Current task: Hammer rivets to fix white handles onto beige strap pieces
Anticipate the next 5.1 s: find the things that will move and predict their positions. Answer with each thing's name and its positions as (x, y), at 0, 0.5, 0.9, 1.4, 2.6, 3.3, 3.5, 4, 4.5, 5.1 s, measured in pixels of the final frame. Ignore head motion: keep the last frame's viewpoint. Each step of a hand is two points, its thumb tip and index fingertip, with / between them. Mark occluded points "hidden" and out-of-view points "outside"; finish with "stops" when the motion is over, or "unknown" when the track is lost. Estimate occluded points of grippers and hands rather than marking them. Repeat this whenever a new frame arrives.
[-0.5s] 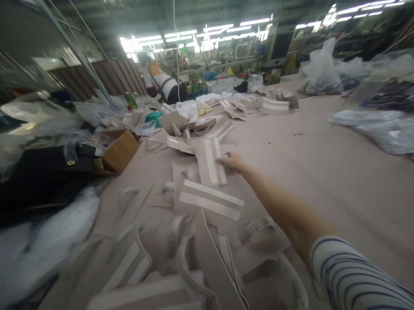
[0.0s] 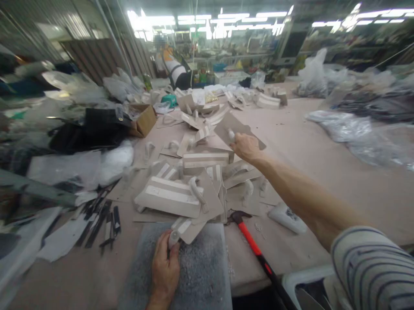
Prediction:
white-wrapped metal punch: (173, 239) (166, 239) (157, 256) (198, 239) (114, 280) (117, 298) (168, 261) (206, 241) (196, 253) (178, 285)
beige panel with white handle: (238, 135) (219, 253) (213, 306) outside outside (226, 305) (227, 308) (226, 305) outside outside
left hand: (173, 249)/(173, 236) (168, 243)/(166, 234) (169, 257)/(166, 243) (202, 246)/(201, 233) (123, 280)/(117, 271) (129, 292)/(124, 284) (176, 267)/(171, 251) (213, 246)/(208, 236) (204, 257)/(199, 246) (185, 289)/(178, 275)
right hand: (229, 144)/(235, 142) (219, 256)/(223, 252) (202, 300)/(204, 266) (207, 298)/(213, 273) (231, 309)/(221, 302) (233, 302)/(226, 298) (232, 301)/(227, 299) (229, 299)/(224, 295) outside/(229, 297) outside/(215, 299)

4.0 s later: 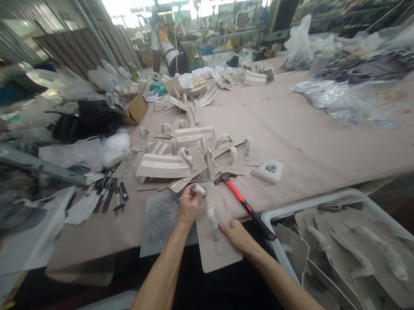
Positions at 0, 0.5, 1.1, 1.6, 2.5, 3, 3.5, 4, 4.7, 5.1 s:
red and black claw hammer: (243, 201) (243, 201) (243, 201) (243, 201) (243, 201) (243, 201) (240, 201) (238, 209) (245, 201) (247, 206)
white-wrapped metal punch: (198, 189) (191, 198) (179, 219) (177, 219) (199, 198) (205, 199) (208, 201) stops
beige panel with white handle: (216, 229) (213, 235) (210, 235) (207, 235) (219, 240) (220, 239) (220, 240) (220, 241) (220, 240) (218, 237)
left hand: (203, 191)/(200, 187) (197, 199)/(194, 195) (184, 220)/(179, 215) (182, 220)/(177, 216) (204, 204)/(200, 198) (210, 202)/(207, 196) (210, 206)/(213, 202) (210, 207)/(213, 205) (212, 208)/(214, 201) (212, 202)/(212, 200)
right hand: (217, 223)/(215, 225) (218, 233)/(220, 227) (206, 235)/(207, 224) (207, 235)/(202, 211) (225, 223)/(224, 232) (234, 212)/(237, 216) (239, 207)/(240, 207) (247, 213)/(256, 221) (249, 206)/(251, 211) (216, 243)/(212, 241)

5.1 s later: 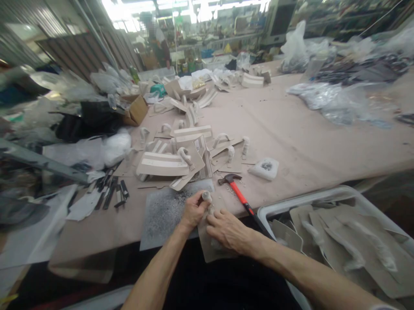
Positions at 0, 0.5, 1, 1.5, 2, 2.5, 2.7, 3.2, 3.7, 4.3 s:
red and black claw hammer: (244, 201) (244, 201) (244, 201) (243, 200) (236, 204) (241, 198) stops
white-wrapped metal punch: (206, 197) (194, 190) (202, 196) (205, 196) (207, 200) (207, 199) (208, 200) (177, 198) (182, 199) (183, 198)
beige panel with white handle: (215, 231) (220, 224) (214, 232) (216, 233) (217, 235) (217, 235) (217, 235) (227, 221) hidden hidden
left hand: (210, 197)/(210, 196) (199, 192)/(195, 183) (206, 198)/(205, 194) (208, 201)/(209, 196) (209, 203)/(212, 200) (209, 203)/(212, 199) (209, 204)/(212, 200) (185, 198)/(180, 193) (185, 201)/(186, 198) (188, 200)/(185, 195)
right hand: (213, 236)/(210, 234) (216, 215)/(220, 200) (211, 226)/(216, 213) (244, 208)/(244, 206) (245, 210)/(252, 217) (246, 208)/(252, 215) (242, 199)/(244, 200) (228, 202)/(227, 198) (188, 178)/(185, 183) (186, 149)/(189, 147)

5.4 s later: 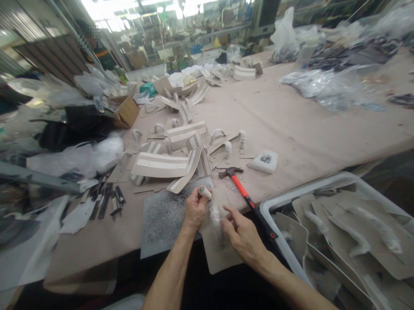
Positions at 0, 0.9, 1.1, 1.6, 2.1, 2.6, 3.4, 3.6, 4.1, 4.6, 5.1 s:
red and black claw hammer: (243, 193) (243, 194) (243, 178) (292, 153) (243, 187) (243, 190) (243, 190) (243, 190) (244, 189) (242, 188) (251, 190)
white-wrapped metal punch: (204, 192) (208, 191) (208, 191) (209, 192) (209, 194) (185, 182) (206, 190) (207, 191) (209, 192) stops
beige panel with white handle: (219, 229) (220, 229) (221, 230) (221, 229) (221, 231) (209, 226) (224, 226) stops
left hand: (208, 194)/(208, 190) (211, 196)/(212, 191) (211, 196)/(214, 193) (211, 197)/(214, 195) (212, 198)/(213, 195) (193, 184)/(188, 181) (212, 192)/(210, 188) (212, 193)/(211, 189) (213, 195)/(214, 191) (214, 197)/(217, 196) (214, 198)/(217, 197)
right hand: (226, 218)/(223, 206) (237, 194)/(238, 197) (240, 187)/(244, 194) (259, 183)/(263, 191) (245, 195)/(245, 188) (222, 212)/(220, 212) (228, 204)/(231, 198) (244, 199)/(247, 195) (238, 189)/(242, 193) (250, 196)/(257, 203) (258, 199)/(263, 205)

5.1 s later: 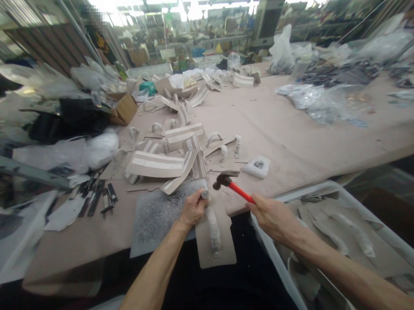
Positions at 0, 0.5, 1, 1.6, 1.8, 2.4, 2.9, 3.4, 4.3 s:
red and black claw hammer: (243, 194) (239, 198) (237, 183) (239, 189) (239, 189) (239, 189) (239, 189) (239, 189) (235, 184)
white-wrapped metal punch: (205, 195) (206, 197) (206, 196) (191, 191) (174, 190) (180, 200) (178, 199) (185, 194) (198, 193)
beige panel with white handle: (215, 230) (215, 231) (215, 232) (221, 233) (222, 219) hidden hidden hidden hidden
beige panel with white handle: (182, 173) (182, 173) (182, 173) (182, 173) (182, 173) (181, 172) (190, 156) (210, 235) (207, 230)
left hand: (208, 200)/(211, 199) (207, 201)/(211, 197) (209, 201)/(211, 198) (193, 189)/(193, 188) (181, 191)/(181, 189) (184, 200)/(185, 197) (183, 201)/(182, 197) (191, 195)/(189, 190) (201, 198)/(203, 196)
right hand: (249, 203)/(253, 208) (246, 205)/(250, 210) (240, 190)/(243, 197) (219, 209)/(223, 209) (224, 195)/(226, 196) (186, 169)/(188, 172) (198, 164)/(194, 164) (216, 237)/(207, 229) (239, 201)/(238, 193)

